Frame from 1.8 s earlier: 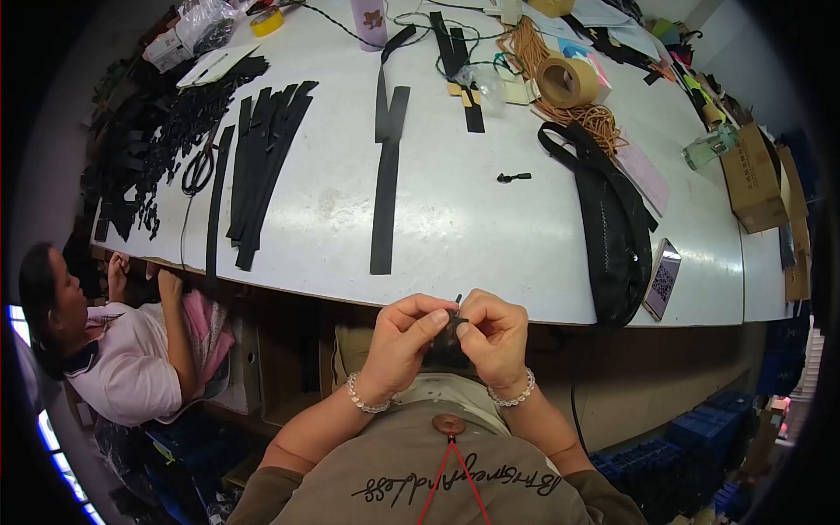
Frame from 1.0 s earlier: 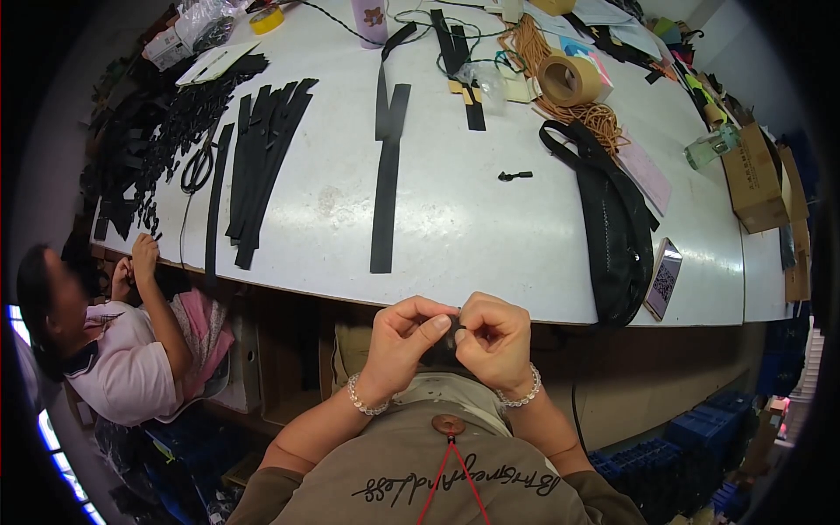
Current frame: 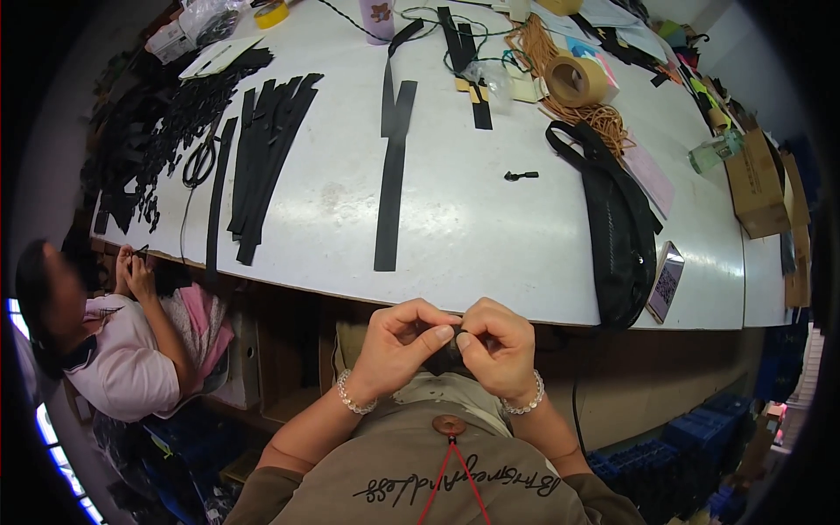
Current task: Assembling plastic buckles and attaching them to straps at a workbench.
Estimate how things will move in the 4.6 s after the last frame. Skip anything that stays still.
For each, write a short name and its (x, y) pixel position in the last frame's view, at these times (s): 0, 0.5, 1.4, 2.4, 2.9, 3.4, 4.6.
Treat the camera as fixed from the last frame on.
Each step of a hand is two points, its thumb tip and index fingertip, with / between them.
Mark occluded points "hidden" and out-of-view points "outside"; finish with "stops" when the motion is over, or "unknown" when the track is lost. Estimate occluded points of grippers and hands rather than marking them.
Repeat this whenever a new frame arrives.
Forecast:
black zipper strip with slider: (448, 346) (451, 327) (451, 342) (446, 343) (440, 345) (437, 347) (442, 342)
left hand: (449, 332)/(455, 324) (447, 325)/(447, 305) (443, 359)/(436, 353) (440, 324)/(454, 314) (435, 312)/(446, 304) (435, 319)/(450, 312) (437, 327)/(447, 317)
right hand: (461, 337)/(470, 340) (457, 331)/(461, 327) (454, 362)/(458, 352) (456, 335)/(462, 345) (461, 332)/(468, 342) (454, 330)/(459, 341) (455, 328)/(458, 333)

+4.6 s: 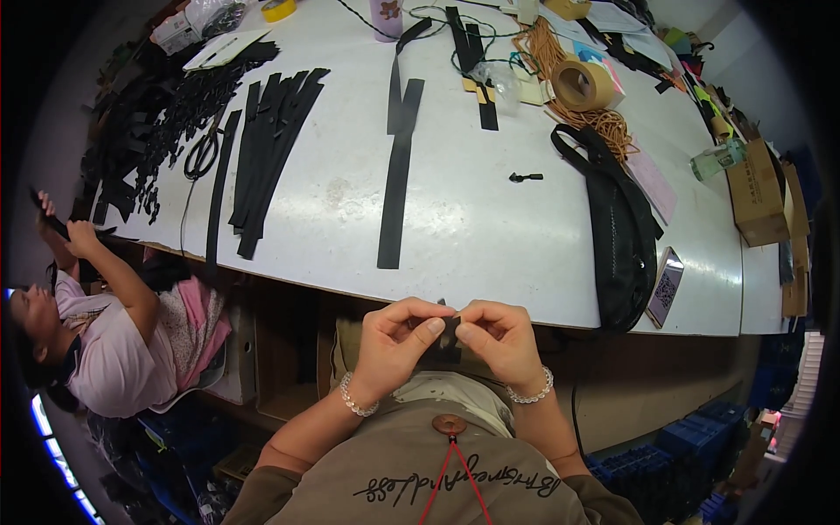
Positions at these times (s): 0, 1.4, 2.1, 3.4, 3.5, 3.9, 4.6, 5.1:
left hand: (440, 325)/(451, 316) (446, 344)/(445, 324) (443, 360)/(443, 348) (447, 361)/(438, 352) (447, 361)/(442, 349) (446, 341)/(457, 324) (447, 333)/(448, 331) (447, 327)/(448, 324)
right hand: (459, 327)/(462, 333) (469, 338)/(465, 331) (464, 360)/(466, 355) (464, 352)/(464, 340) (465, 351)/(465, 340) (446, 355)/(459, 350) (461, 333)/(458, 339) (462, 327)/(458, 329)

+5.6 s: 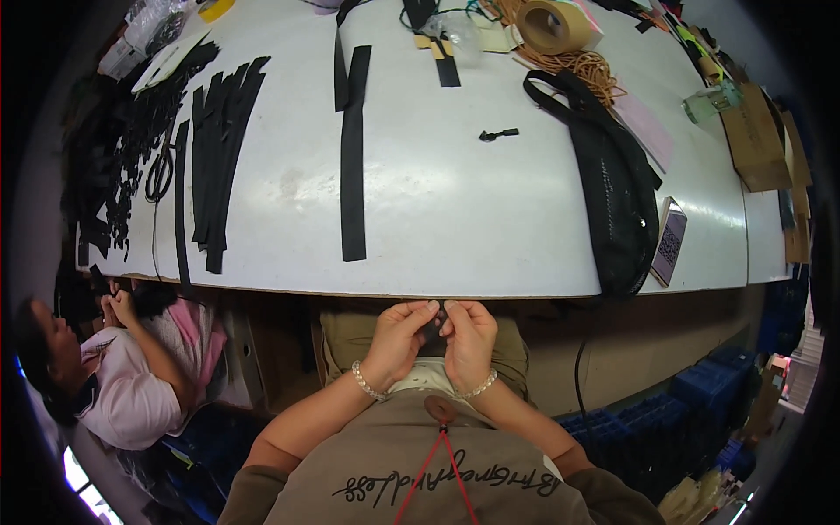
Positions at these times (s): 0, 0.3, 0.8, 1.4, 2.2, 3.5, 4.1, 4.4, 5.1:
left hand: (432, 307)/(438, 305) (434, 309)/(435, 305) (434, 308)/(437, 304) (435, 316)/(437, 311) (438, 339)/(436, 334) (433, 331)/(433, 323) (439, 338)/(436, 330) (435, 311)/(438, 310) (434, 323)/(435, 319)
right hand: (451, 303)/(450, 306) (455, 307)/(453, 304) (452, 304)/(450, 304) (452, 312)/(448, 312) (456, 338)/(459, 329) (451, 324)/(449, 322) (458, 336)/(458, 331) (450, 307)/(447, 308) (450, 311)/(447, 312)

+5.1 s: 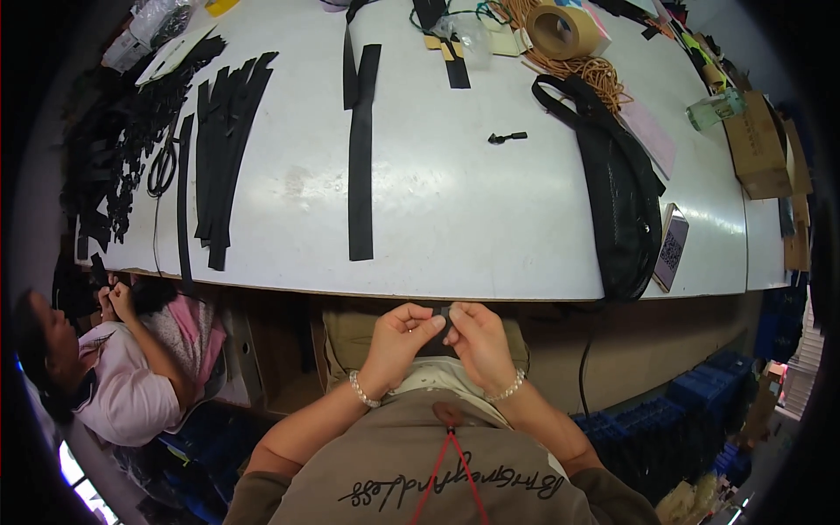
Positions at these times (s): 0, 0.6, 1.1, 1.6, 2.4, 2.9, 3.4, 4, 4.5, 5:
black zipper strip with slider: (437, 333) (455, 332) (452, 344) (449, 332) (447, 332) (442, 328) (440, 332) stops
left hand: (438, 323)/(439, 319) (444, 350)/(445, 344) (449, 353)/(444, 342) (449, 341)/(446, 331) (447, 344)/(448, 328) (438, 309)/(440, 307) (437, 309)/(446, 309) (440, 320)/(438, 311) (440, 307)/(446, 306) (438, 310)/(443, 310)
right hand: (455, 311)/(451, 313) (469, 340)/(471, 334) (471, 345)/(472, 345) (465, 335)/(465, 330) (459, 341)/(461, 335) (456, 308)/(455, 308) (457, 307)/(457, 307) (456, 317)/(455, 312) (457, 307)/(456, 308) (458, 305)/(457, 307)

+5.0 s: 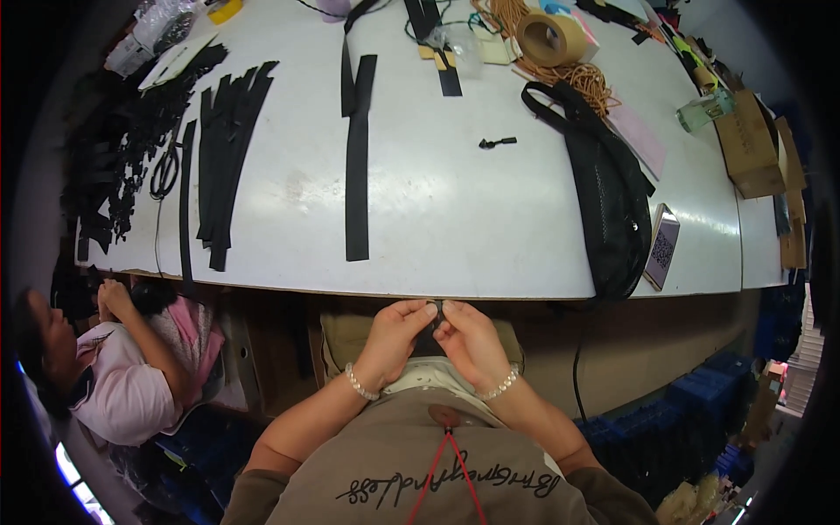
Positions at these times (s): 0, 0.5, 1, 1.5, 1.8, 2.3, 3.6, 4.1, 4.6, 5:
black zipper strip with slider: (430, 333) (447, 328) (444, 329) (447, 331) (447, 330) (446, 326) (435, 328) (430, 334) stops
left hand: (432, 311)/(437, 311) (434, 347)/(437, 342) (441, 335)/(442, 327) (441, 354)/(436, 348) (440, 350)/(437, 340) (449, 340)/(446, 332) (433, 312)/(435, 314) (431, 315)/(431, 317) (428, 313)/(430, 310) (432, 311)/(434, 309)
right hand: (451, 305)/(450, 308) (459, 345)/(461, 337) (453, 338)/(452, 333) (460, 348)/(461, 343) (460, 346)/(461, 341) (464, 331)/(462, 324) (448, 306)/(445, 307) stops

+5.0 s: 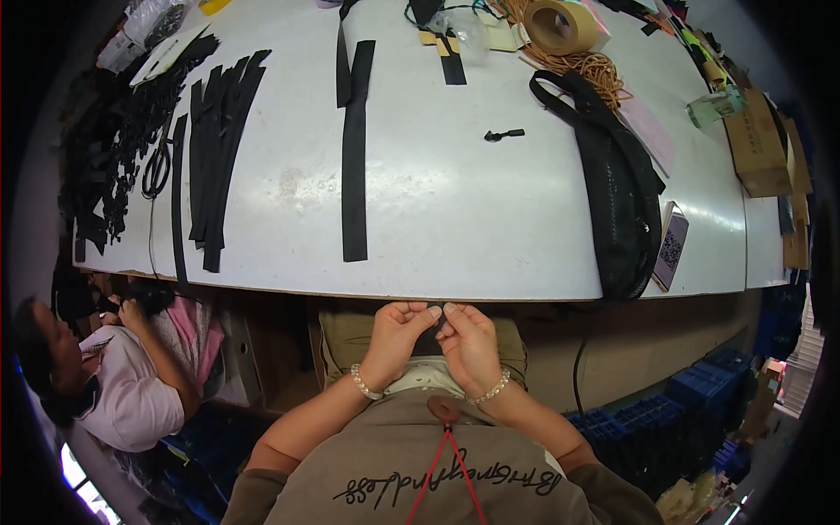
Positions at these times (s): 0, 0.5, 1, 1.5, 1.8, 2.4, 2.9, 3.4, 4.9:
black zipper strip with slider: (430, 333) (435, 331) (446, 328) (433, 314) (426, 318) (441, 343) (440, 348) (436, 352) (442, 354)
left hand: (435, 312)/(437, 309) (435, 327)/(435, 317) (441, 337)/(442, 321) (442, 284)/(434, 279) (440, 291)/(433, 291) (434, 300)/(441, 305) (431, 301)/(438, 311) (427, 305)/(431, 313) (432, 366)/(430, 363)
right hand: (451, 307)/(449, 310) (448, 320)/(446, 318) (465, 325)/(455, 296) (448, 284)/(440, 281) (433, 294)/(428, 291) (445, 315)/(438, 315) (441, 315)/(432, 307) (440, 319)/(434, 314) (464, 350)/(461, 341)

